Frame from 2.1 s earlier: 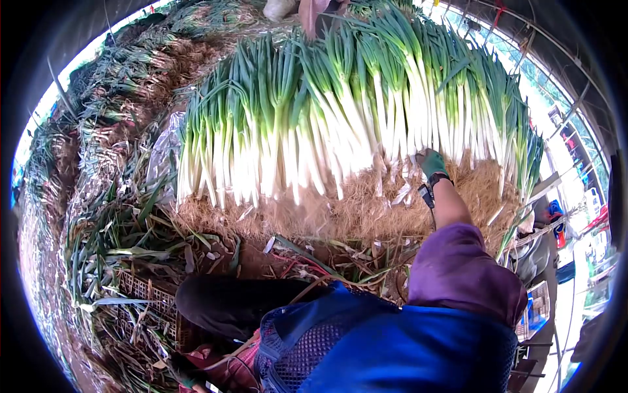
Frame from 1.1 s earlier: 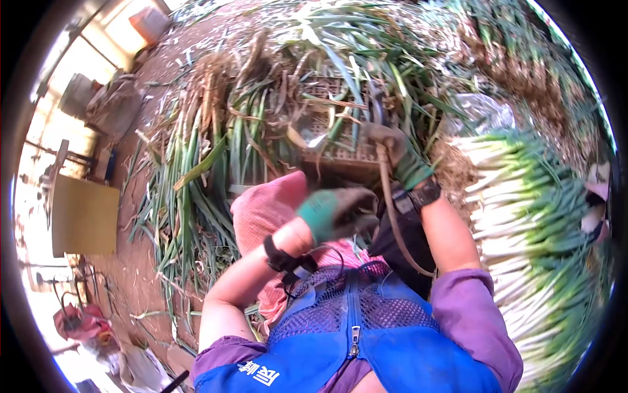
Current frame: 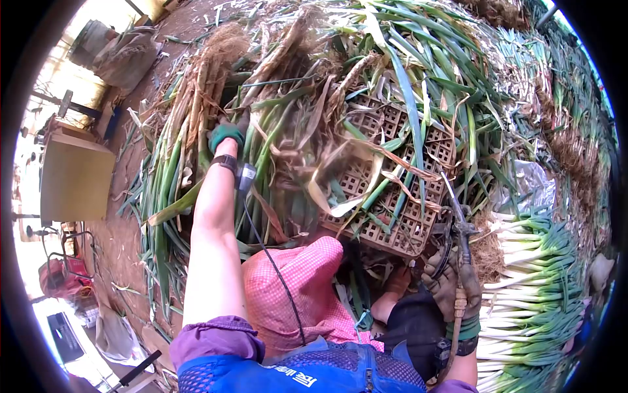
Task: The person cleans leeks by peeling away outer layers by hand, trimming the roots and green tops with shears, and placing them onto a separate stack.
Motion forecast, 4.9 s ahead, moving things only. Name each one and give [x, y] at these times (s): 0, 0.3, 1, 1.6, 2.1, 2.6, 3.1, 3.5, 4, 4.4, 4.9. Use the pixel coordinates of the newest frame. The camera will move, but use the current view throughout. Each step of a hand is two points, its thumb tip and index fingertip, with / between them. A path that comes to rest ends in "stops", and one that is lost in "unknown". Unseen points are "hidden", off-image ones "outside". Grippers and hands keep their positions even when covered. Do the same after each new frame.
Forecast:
metal air nozzle gun with hose: [461, 228] [471, 225] [412, 173] [394, 175] [394, 175] [394, 175] [394, 175] [394, 175] [394, 175] [394, 175] hidden
bunch of unpeeled leeks: [188, 128] [188, 128] [188, 128] [198, 141] [183, 135] [177, 152] [225, 158] [204, 153] [197, 151] [207, 147] [238, 150]
left hand: [247, 111]/[220, 115] [241, 118]/[223, 122] [124, 128]/[123, 134] [167, 126]/[169, 132] [175, 153]/[179, 138] [161, 154]/[171, 148] [192, 161]/[199, 149] [189, 152]/[174, 145] [172, 114]/[176, 109] [195, 126]/[202, 116] [221, 144]/[222, 130]
right hand: [470, 265]/[446, 252] [477, 256]/[457, 245] [392, 199]/[416, 173] [202, 163]/[205, 156] [200, 162]/[207, 151] [202, 153]/[205, 159] [259, 203]/[254, 199] [242, 176]/[245, 175] [243, 164]/[245, 155] [238, 150]/[229, 151] [262, 186]/[259, 175]

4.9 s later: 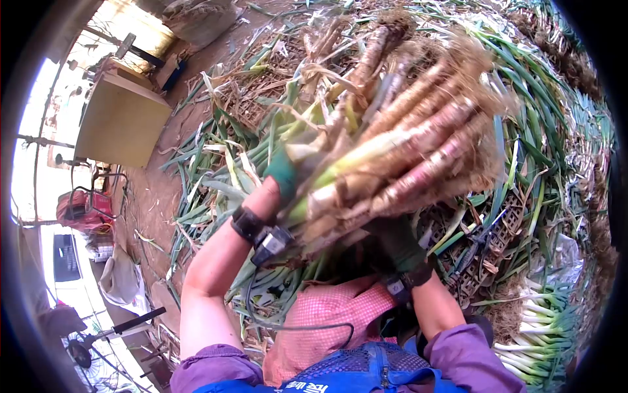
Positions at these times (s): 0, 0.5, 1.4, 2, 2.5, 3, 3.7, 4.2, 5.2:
metal air nozzle gun with hose: hidden hidden [475, 266] [470, 348] [437, 380] [385, 376] [398, 372] [407, 365] [437, 323]
bunch of unpeeled leeks: [353, 177] [400, 175] [379, 161] [338, 225] stops
single leek: hidden hidden hidden [346, 385] [389, 303] [403, 315] [388, 295] [391, 312] [373, 330]
left hand: [328, 157]/[331, 140] [392, 108]/[389, 101] [358, 250]/[361, 206] outside [381, 333]/[380, 315] [394, 346]/[395, 337] [368, 325]/[369, 321] [380, 347]/[374, 333] [352, 371]/[354, 359]
right hand: [365, 220]/[361, 204] [442, 208]/[441, 196] [440, 292]/[472, 278] [442, 368]/[441, 364] outside/[409, 392] outside/[376, 392] [382, 392]/[400, 375] [387, 383]/[403, 369] [414, 344]/[422, 333]

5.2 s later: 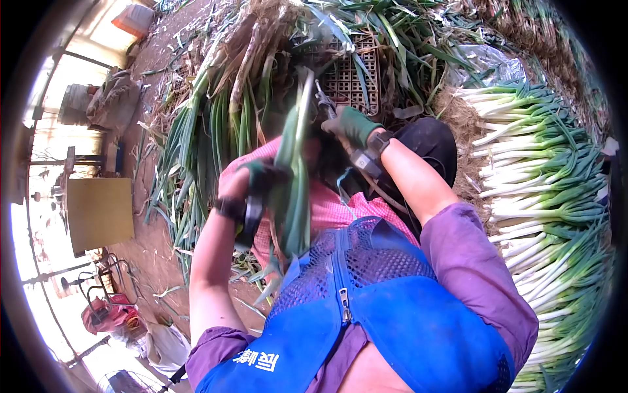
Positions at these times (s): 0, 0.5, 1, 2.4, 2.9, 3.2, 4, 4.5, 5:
metal air nozzle gun with hose: [327, 106] [331, 148] [336, 134] [350, 157] [339, 125] [340, 142] [343, 181] [343, 154] [328, 104]
single leek: [292, 147] [340, 118] stops
single leek: hidden [199, 86] [205, 78] [304, 134] [316, 136] [313, 136] [311, 144] [319, 145] [318, 136]
left hand: [287, 171]/[291, 171] [239, 118]/[232, 112] [211, 99]/[197, 90] [277, 138]/[270, 146] [296, 148]/[289, 157] [290, 158]/[285, 161] [305, 154]/[297, 136] [313, 155]/[311, 152] [323, 148]/[311, 144]
right hand: [325, 131]/[334, 128] [334, 173]/[341, 155] [333, 158]/[349, 142] [347, 187]/[357, 181] [334, 142]/[342, 143] [341, 165]/[352, 159] [351, 212]/[362, 198] [344, 177]/[358, 168] [321, 121]/[330, 128]

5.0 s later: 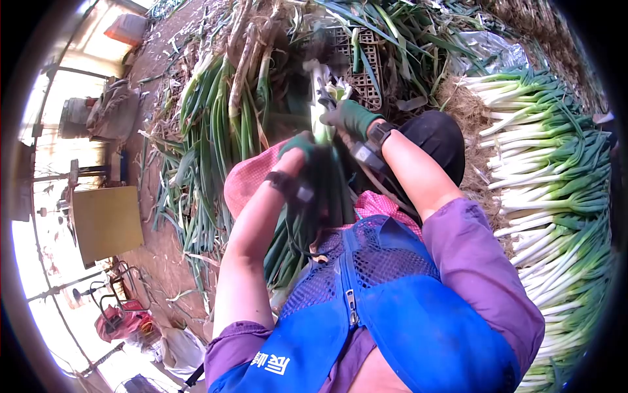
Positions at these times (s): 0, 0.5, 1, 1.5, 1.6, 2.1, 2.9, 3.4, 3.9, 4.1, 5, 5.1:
metal air nozzle gun with hose: [329, 102] [349, 126] [339, 108] [344, 119] [339, 125] [342, 125] [354, 125] [330, 168] [321, 168] [328, 171] [333, 154] [330, 153]
single leek: [321, 136] [308, 158] [314, 163] [320, 140] stops
single leek: hidden hidden hidden [237, 99] [237, 98] [199, 125] [291, 119] [285, 131] [289, 132] [289, 134] [285, 122] [286, 126]
left hand: [327, 148]/[314, 144] [300, 162]/[306, 163] [310, 171]/[310, 169] [250, 98]/[231, 84] [250, 99]/[230, 86] [209, 116]/[204, 114] [298, 114]/[285, 113] [285, 139]/[275, 136] [281, 144]/[283, 137] [277, 144]/[290, 135] [279, 134]/[265, 121] [293, 137]/[279, 123]
right hand: [323, 120]/[333, 127] [345, 146]/[355, 152] [334, 130]/[347, 132] [339, 142]/[359, 132] [336, 145]/[356, 133] [337, 148]/[356, 135] [346, 150]/[361, 143] [333, 195]/[345, 187] [326, 194]/[340, 182] [333, 202]/[349, 187] [332, 177]/[349, 167] [331, 178]/[348, 168]

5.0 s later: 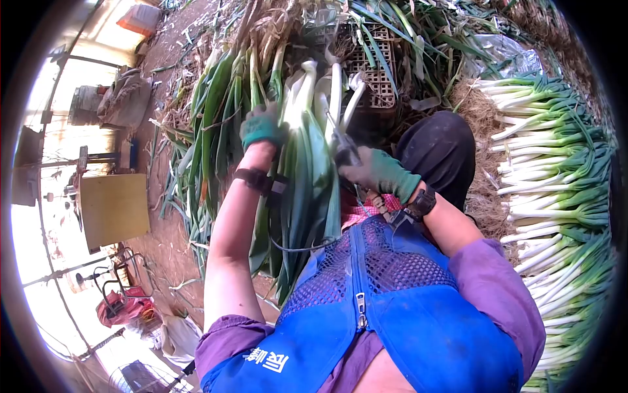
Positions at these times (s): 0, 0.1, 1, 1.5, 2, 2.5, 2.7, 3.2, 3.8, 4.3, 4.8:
metal air nozzle gun with hose: [343, 149] [340, 149] [341, 106] [348, 129] [371, 104] [359, 109] [360, 112] [353, 123] [349, 149] [349, 84] [335, 83]
single leek: [297, 116] [297, 119] [307, 142] [299, 136] [319, 130] [313, 109] [313, 109] [313, 109] hidden hidden hidden
single leek: hidden hidden hidden hidden [253, 103] [253, 92] [237, 93] [195, 87] [310, 123] [310, 128] [310, 147]
left hand: [290, 127]/[277, 113] [304, 131]/[290, 116] [316, 150]/[314, 148] [307, 137]/[302, 131] [321, 123]/[314, 118] [263, 101]/[253, 97] [240, 103]/[239, 99] [209, 101]/[208, 95] [309, 130]/[305, 123] [310, 137]/[302, 128] [312, 159]/[305, 151]
right hand: [341, 172]/[359, 163] [340, 173]/[358, 164] [337, 127]/[349, 133] [345, 147]/[354, 148] [361, 117]/[370, 128] [348, 127]/[362, 132] [350, 128]/[365, 131] [348, 141]/[348, 141] [347, 174]/[357, 175] [337, 95]/[349, 114] [328, 92]/[345, 103]

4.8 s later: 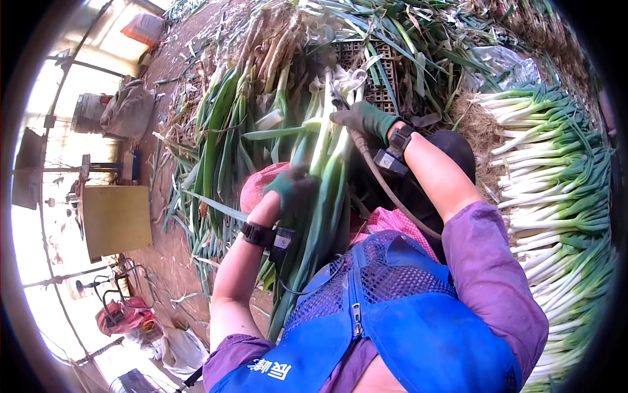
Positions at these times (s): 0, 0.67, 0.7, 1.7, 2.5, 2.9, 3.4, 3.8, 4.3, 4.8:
metal air nozzle gun with hose: [339, 104] [337, 101] [337, 102] [352, 136] [354, 142] [362, 152] [345, 174] [338, 140] [331, 138] [330, 173]
single leek: [315, 169] [315, 173] [315, 173] [318, 151] stops
single leek: hidden hidden hidden [252, 100] [133, 90] [294, 139] [299, 136] [300, 139] [290, 142] [287, 141]
left hand: [317, 181]/[310, 172] [313, 192]/[307, 181] [313, 193]/[307, 183] [268, 109]/[249, 104] [148, 109]/[144, 100] [300, 149]/[291, 132] [310, 148]/[297, 137] [311, 152]/[308, 146] [292, 147]/[299, 147] [281, 145]/[287, 146]
right hand: [333, 114]/[348, 124] [331, 115]/[347, 128] [330, 117]/[346, 130] [345, 154]/[358, 158] [347, 157]/[359, 160] [353, 164]/[361, 174] [347, 201]/[358, 200] [334, 156]/[346, 163] [333, 160]/[346, 169] [336, 197]/[352, 197]

